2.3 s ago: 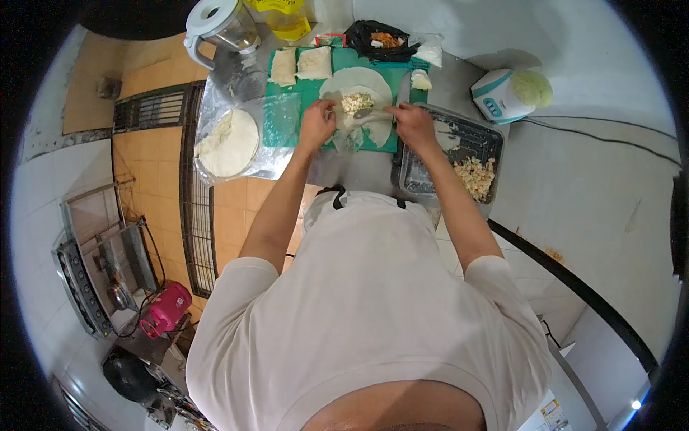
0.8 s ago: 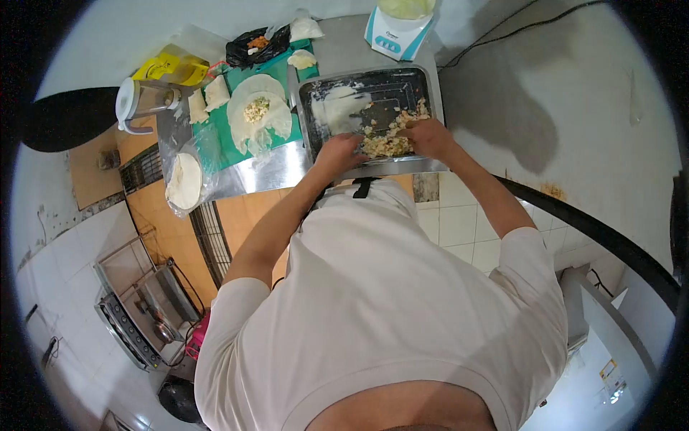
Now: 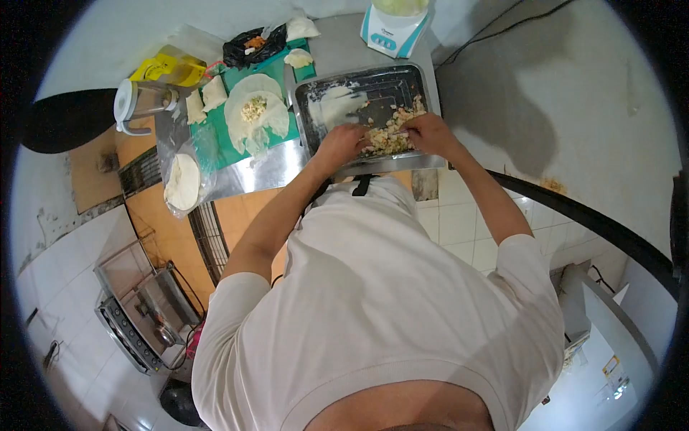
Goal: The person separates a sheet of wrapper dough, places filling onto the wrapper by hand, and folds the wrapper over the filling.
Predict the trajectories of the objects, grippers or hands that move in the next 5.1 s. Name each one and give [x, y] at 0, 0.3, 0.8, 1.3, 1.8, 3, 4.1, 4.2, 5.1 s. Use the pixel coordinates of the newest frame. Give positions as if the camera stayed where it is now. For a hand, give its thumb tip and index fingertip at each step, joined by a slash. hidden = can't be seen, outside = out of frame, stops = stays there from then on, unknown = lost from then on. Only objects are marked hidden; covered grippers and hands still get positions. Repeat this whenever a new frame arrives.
metal spoon: [398, 133] [398, 127] [325, 100] [252, 92] [253, 102] [254, 103] [251, 100] [257, 101] [262, 106]
portion of chopped filling: hidden [375, 134] [308, 111] [243, 102] [244, 109] stops
left hand: [368, 142]/[366, 132] [362, 138]/[362, 130] [301, 121]/[299, 113] [242, 107]/[239, 100] [237, 112]/[236, 108] [235, 116]/[239, 107] stops
right hand: [410, 133]/[404, 131] [407, 128]/[402, 125] [343, 97]/[339, 98] [262, 86]/[261, 87] [272, 113]/[260, 101] [272, 113]/[263, 101] [268, 119]/[261, 103] [270, 114]/[267, 99] [275, 128]/[273, 112]

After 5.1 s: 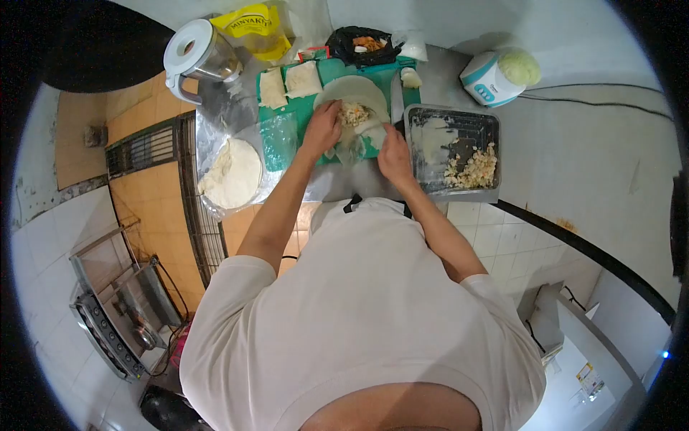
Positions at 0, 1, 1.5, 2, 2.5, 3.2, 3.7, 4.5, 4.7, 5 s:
metal spoon: [376, 116] [363, 102] [354, 101] [357, 99] [355, 106] [358, 98] [357, 98] [356, 104] [357, 104] [367, 109]
left hand: [335, 121]/[339, 102] [323, 121]/[327, 100] [318, 135]/[318, 118] [319, 142]/[318, 121] [321, 144]/[321, 124] [331, 140]/[331, 119] [332, 140]/[334, 119] [327, 132]/[328, 112] [328, 133]/[329, 114] [333, 134]/[337, 115]
right hand: [386, 144]/[387, 126] [383, 118]/[378, 104] [374, 111]/[364, 100] [374, 108]/[362, 100] [381, 113]/[367, 107] [377, 104]/[366, 97] [379, 101]/[367, 94] [373, 106]/[362, 101] [377, 108]/[366, 102] [387, 117]/[374, 108]

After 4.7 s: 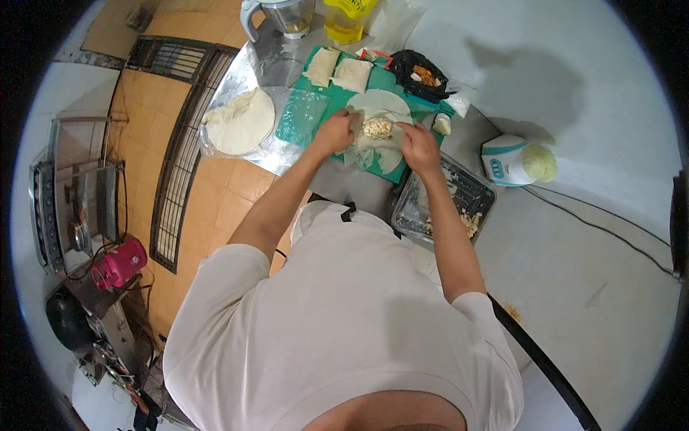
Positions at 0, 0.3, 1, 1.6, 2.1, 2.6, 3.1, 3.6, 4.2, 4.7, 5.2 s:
metal spoon: [389, 121] [395, 129] [419, 141] [460, 238] [446, 232] stops
left hand: [348, 131]/[358, 116] [353, 135]/[365, 121] [370, 142]/[381, 121] [403, 194]/[404, 189] [345, 177]/[343, 160] [349, 143]/[339, 130] [349, 133]/[344, 120] [346, 125]/[345, 119] [350, 121]/[342, 107] [356, 121]/[351, 116] [374, 125]/[369, 123]
right hand: [406, 133]/[399, 123] [410, 145]/[404, 132] [438, 171]/[436, 159] [468, 250]/[468, 243] [451, 252]/[456, 249] [388, 179]/[401, 165] [388, 150]/[408, 147] [399, 143]/[409, 143] [399, 136]/[408, 139] [397, 139]/[404, 142] [387, 127]/[390, 132]

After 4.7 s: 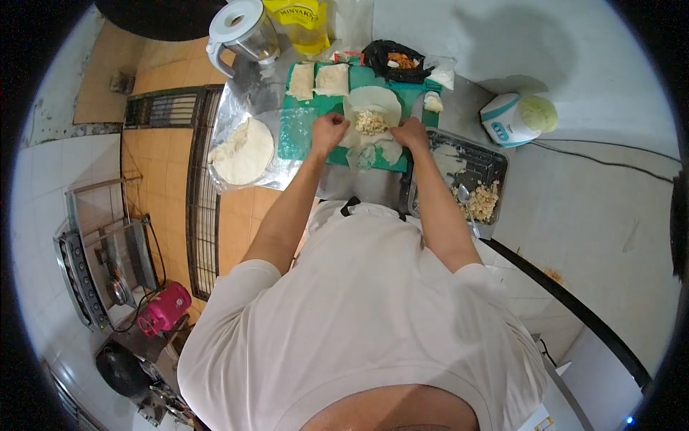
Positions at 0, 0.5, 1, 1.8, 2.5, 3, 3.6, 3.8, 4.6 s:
left hand: [348, 123]/[342, 120] [365, 122]/[361, 122] [369, 120]/[363, 121] [372, 123]/[369, 124] [369, 126]/[371, 124] [373, 127]/[365, 126] [375, 127]/[368, 125] [376, 132]/[373, 126] [371, 142]/[376, 133]
right hand: [392, 130]/[401, 130] [378, 120]/[384, 124] [374, 121]/[378, 126] [376, 130]/[375, 124] [379, 128]/[377, 124] [383, 124]/[381, 119] [380, 126]/[376, 121] [382, 126]/[377, 122] [376, 114]/[387, 113]

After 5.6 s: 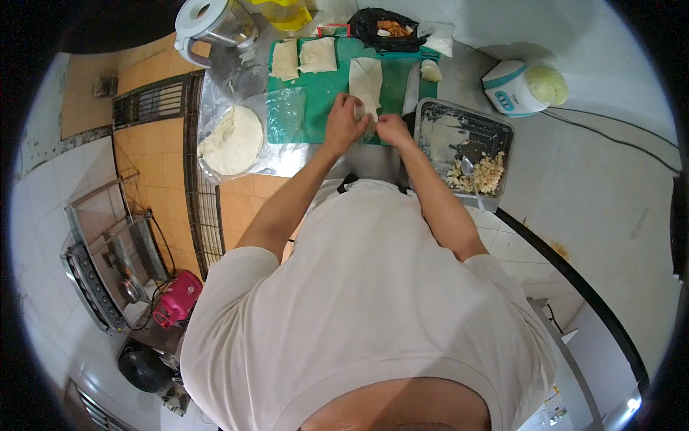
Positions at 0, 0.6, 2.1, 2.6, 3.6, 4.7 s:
left hand: [367, 117]/[358, 103] [350, 127]/[349, 117] [359, 131]/[356, 127] [356, 132]/[357, 125] [359, 126]/[346, 116] [356, 124]/[356, 113]
right hand: [375, 125]/[375, 123] [374, 125]/[374, 121] [365, 146]/[373, 125] [370, 129]/[368, 123] [368, 132]/[377, 118] [363, 121]/[367, 111]

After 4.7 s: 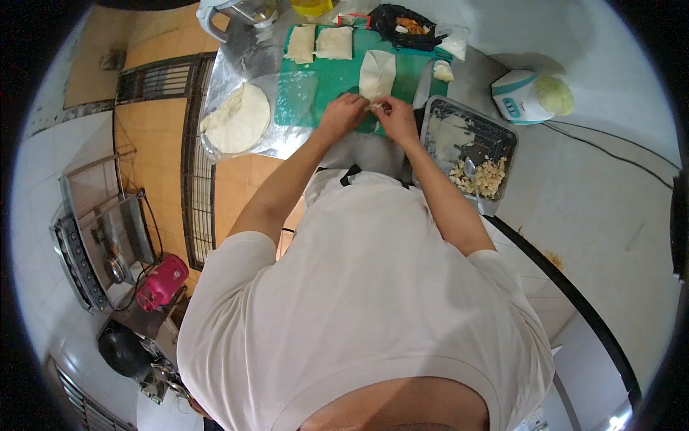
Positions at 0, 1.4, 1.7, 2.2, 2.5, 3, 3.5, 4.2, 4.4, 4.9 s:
left hand: [366, 114]/[366, 103] [371, 98]/[373, 87] [372, 95]/[375, 87] [374, 94]/[375, 85] [373, 93]/[375, 87] [371, 94]/[376, 83] [372, 98]/[375, 90] [367, 104]/[376, 93] stops
right hand: [373, 110]/[378, 102] [383, 88]/[386, 85] [383, 89]/[382, 84] [377, 112]/[382, 107] [381, 101]/[385, 99] [379, 87]/[382, 86] [385, 97]/[386, 83] [383, 103]/[380, 82] stops

